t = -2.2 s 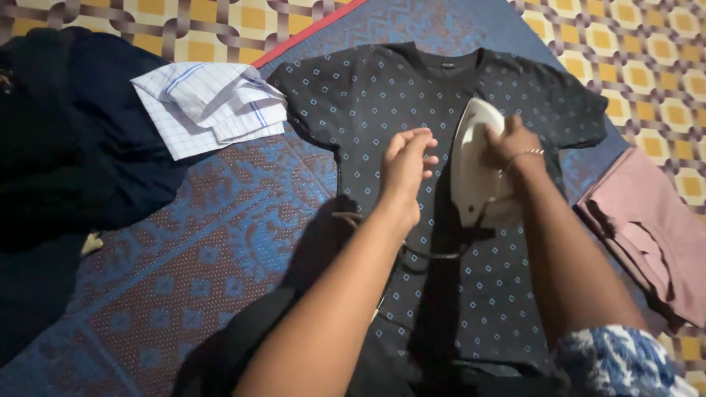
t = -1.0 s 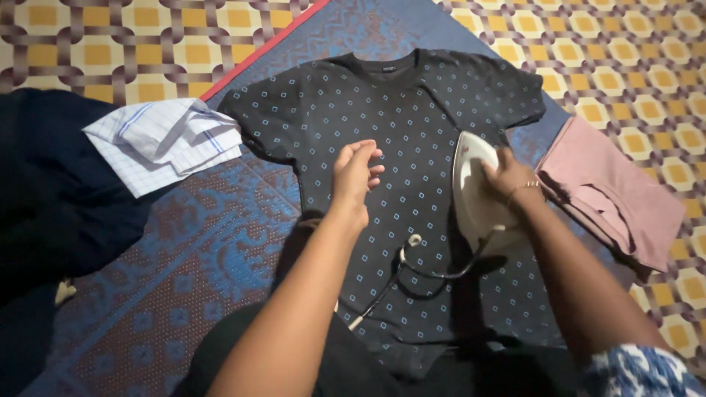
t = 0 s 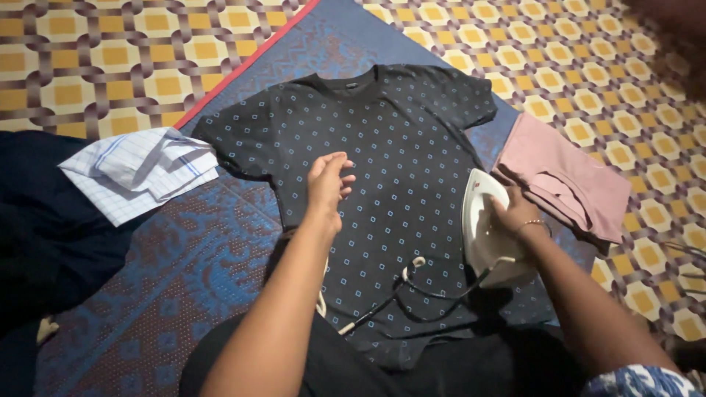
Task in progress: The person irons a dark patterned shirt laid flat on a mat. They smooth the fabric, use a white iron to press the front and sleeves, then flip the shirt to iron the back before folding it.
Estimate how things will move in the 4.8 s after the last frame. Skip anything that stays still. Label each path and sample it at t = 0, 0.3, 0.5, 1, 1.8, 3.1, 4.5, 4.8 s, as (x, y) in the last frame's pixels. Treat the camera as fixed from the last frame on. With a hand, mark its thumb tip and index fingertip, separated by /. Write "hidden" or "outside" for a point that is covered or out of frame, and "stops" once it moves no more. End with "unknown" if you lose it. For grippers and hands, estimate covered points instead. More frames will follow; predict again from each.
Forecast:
white clothes iron: (493, 228) (486, 208) (474, 169) (468, 172) (440, 148) (410, 163) (401, 102) (406, 103)
right hand: (490, 198)/(506, 189) (482, 179)/(495, 167) (470, 141)/(486, 133) (465, 142)/(484, 135) (434, 118)/(453, 109) (424, 162)/(423, 132) (407, 83)/(415, 74) (413, 85)/(421, 73)

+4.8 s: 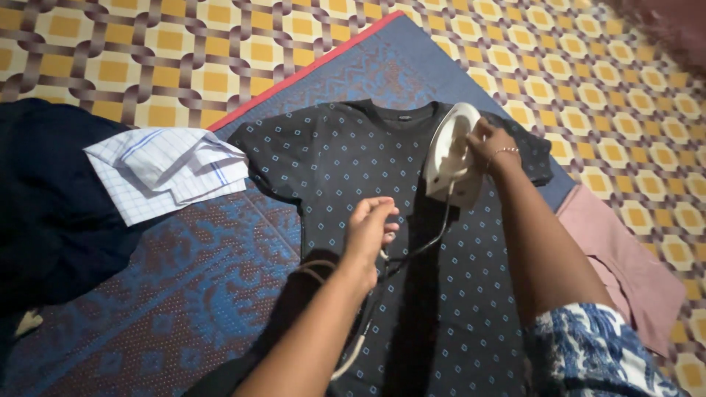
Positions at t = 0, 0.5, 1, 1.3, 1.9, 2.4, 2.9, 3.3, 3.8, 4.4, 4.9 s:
white clothes iron: (456, 154) (485, 237) (474, 156) (473, 149) (501, 250) (484, 176) (473, 157) (461, 218) (451, 155) (443, 230) (466, 227)
left hand: (389, 203)/(392, 203) (388, 203)/(390, 202) (391, 202)/(394, 202) (391, 199)/(394, 200) (392, 206)/(394, 205) (399, 208)/(400, 208) (389, 200)/(391, 199) (390, 198)/(392, 197) (402, 197)/(405, 197) stops
right hand: (468, 139)/(478, 127) (496, 231)/(509, 204) (487, 147)/(495, 122) (485, 138)/(493, 117) (515, 245)/(527, 217) (497, 166)/(506, 139) (486, 145)/(497, 126) (473, 207)/(483, 180) (466, 138)/(475, 120) (457, 220)/(470, 193) (479, 218)/(490, 193)

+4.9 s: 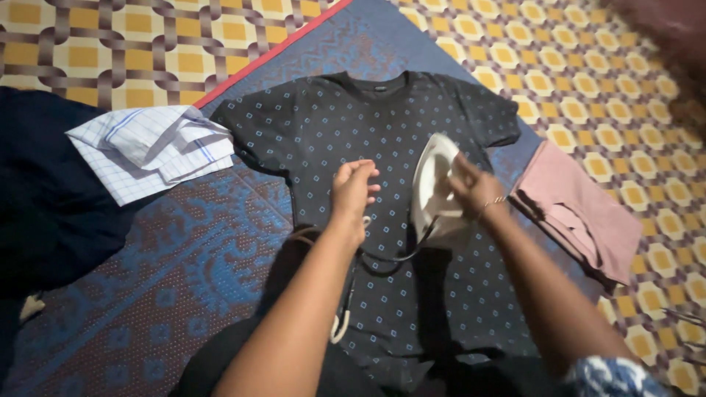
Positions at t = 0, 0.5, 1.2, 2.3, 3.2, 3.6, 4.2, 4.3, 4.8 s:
white clothes iron: (440, 191) (456, 140) (505, 258) (489, 210) (479, 228) (432, 293) (504, 301) (497, 302) (428, 314)
right hand: (451, 180)/(460, 156) (467, 126)/(479, 103) (516, 253)/(533, 228) (501, 201)/(517, 179) (500, 209)/(520, 191) (450, 276)/(482, 259) (538, 281)/(551, 282) (533, 284)/(545, 286) (445, 298)/(482, 292)

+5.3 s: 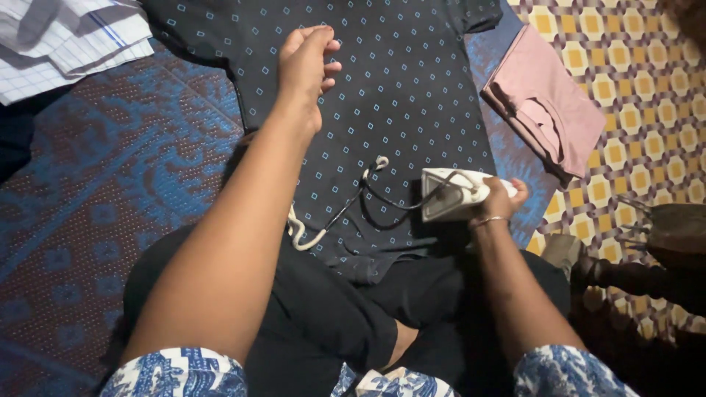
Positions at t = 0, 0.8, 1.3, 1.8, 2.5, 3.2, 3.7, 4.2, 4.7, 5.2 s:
white clothes iron: (461, 193) (466, 164) (464, 161) (486, 131) (474, 77) (469, 172) (462, 121) (385, 199) (359, 183) (333, 122)
left hand: (326, 33)/(329, 33) (328, 35)/(332, 37) (329, 34)/(331, 37) (329, 35)/(331, 36) (327, 34)/(330, 38) (329, 32)/(332, 33) (332, 25)/(336, 29) (324, 23)/(327, 25) (312, 17)/(317, 20) (279, 2)/(285, 1)
right hand: (485, 180)/(512, 178) (489, 150)/(508, 133) (485, 152)/(507, 116) (501, 127)/(509, 92) (486, 62)/(495, 31) (482, 164)/(487, 151) (464, 97)/(474, 103) (387, 209)/(395, 190) (350, 173)/(368, 164) (306, 84)/(326, 79)

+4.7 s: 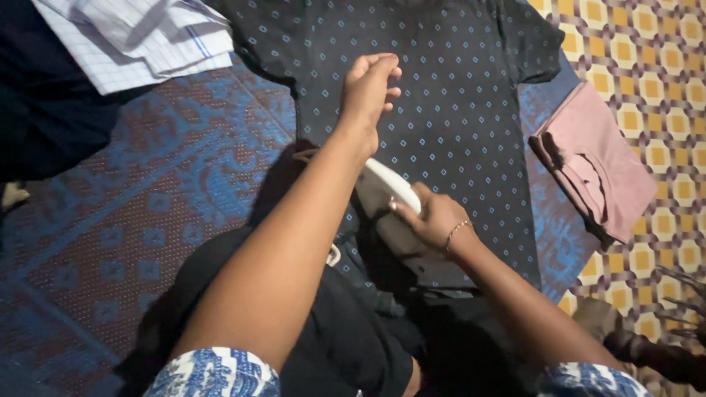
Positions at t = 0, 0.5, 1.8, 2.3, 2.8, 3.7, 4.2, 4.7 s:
white clothes iron: (400, 215) (386, 154) (454, 119) (477, 123) (486, 226) (493, 99) (517, 201) (487, 227)
left hand: (391, 59)/(394, 61) (366, 42)/(369, 40) (389, 56)/(391, 57) (388, 56)/(391, 59) (395, 61)/(397, 63) (394, 65)/(396, 68) (402, 62)/(404, 65) (404, 58)/(405, 58)
right hand: (394, 205)/(411, 199) (369, 114)/(386, 113) (460, 95)/(477, 99) (486, 99)/(502, 104) (495, 211)/(502, 215) (504, 72)/(520, 78) (530, 184)/(536, 187) (498, 214)/(504, 214)

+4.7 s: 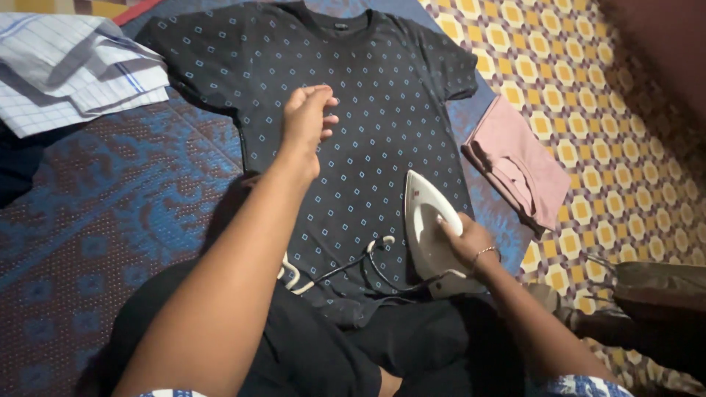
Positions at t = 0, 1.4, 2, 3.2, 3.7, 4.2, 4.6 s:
white clothes iron: (438, 235) (406, 176) (381, 170) (342, 166) (329, 134) (349, 113) (368, 110)
left hand: (326, 93)/(328, 93) (323, 87)/(326, 88) (313, 84)/(317, 83) (299, 79)/(301, 77) stops
right hand: (444, 220)/(451, 220) (409, 159)/(419, 159) (379, 153)/(391, 153) (330, 140)/(342, 132) (323, 113)/(336, 106) (341, 87)/(359, 86) (363, 86)/(380, 88)

